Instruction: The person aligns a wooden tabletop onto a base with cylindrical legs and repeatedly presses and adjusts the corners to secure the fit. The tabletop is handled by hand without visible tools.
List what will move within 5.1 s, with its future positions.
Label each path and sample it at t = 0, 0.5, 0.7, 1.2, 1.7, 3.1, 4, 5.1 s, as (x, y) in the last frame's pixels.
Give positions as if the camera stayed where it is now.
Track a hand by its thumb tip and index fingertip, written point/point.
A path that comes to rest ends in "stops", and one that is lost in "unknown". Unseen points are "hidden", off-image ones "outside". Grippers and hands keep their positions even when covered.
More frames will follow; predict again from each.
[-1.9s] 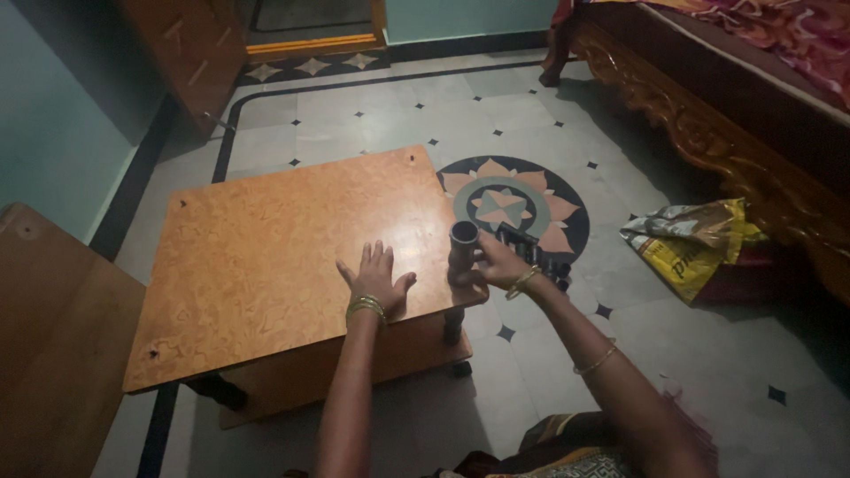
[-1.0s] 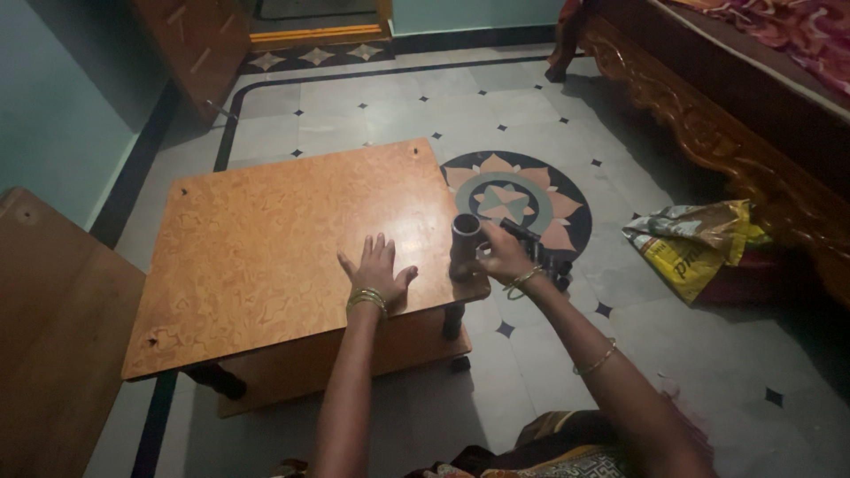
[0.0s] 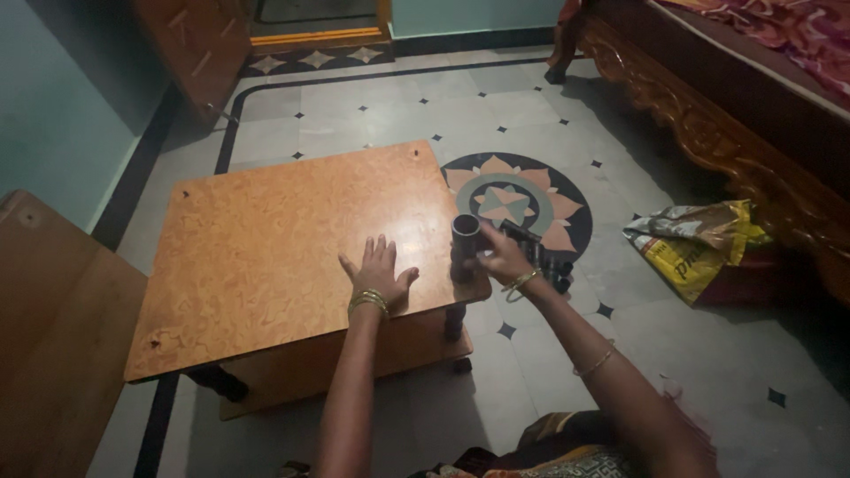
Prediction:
right hand: (462, 267)/(464, 227) (460, 269)/(466, 226) (459, 268)/(460, 223) (458, 271)/(464, 230) (463, 274)/(470, 229) (462, 268)/(472, 226) (454, 269)/(461, 243) (514, 275)/(524, 267)

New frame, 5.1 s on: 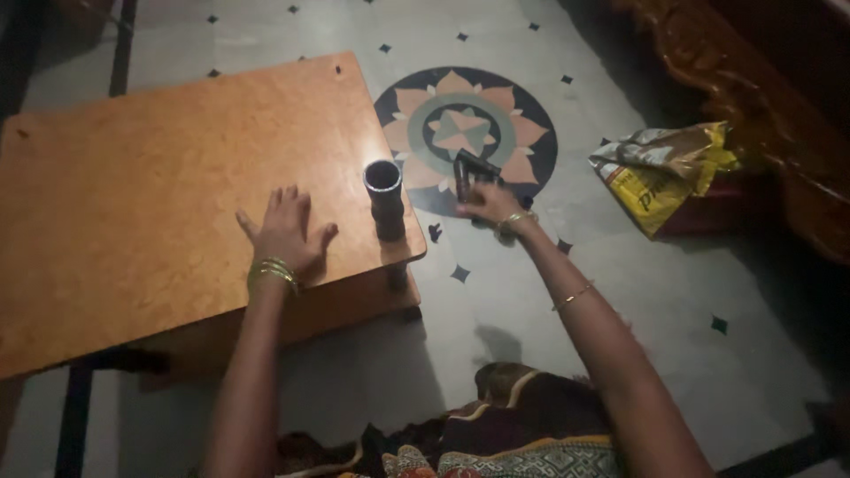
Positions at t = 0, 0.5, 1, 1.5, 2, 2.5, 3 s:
small black round leg cap: (412, 313) (408, 293) (401, 258) (385, 181) (362, 165) (367, 159) (378, 148)
left hand: (332, 228)/(305, 197) (339, 220)/(307, 186) (337, 223)/(308, 192) (376, 200)/(372, 169) (369, 186)/(356, 149) (374, 170)/(361, 130) (385, 166)/(369, 139)
right hand: (458, 212)/(471, 201) (417, 327)/(431, 321) (452, 229)/(460, 222) (394, 197)/(398, 134) (387, 174)/(373, 119) (400, 131)/(391, 138) (396, 166)/(387, 115)

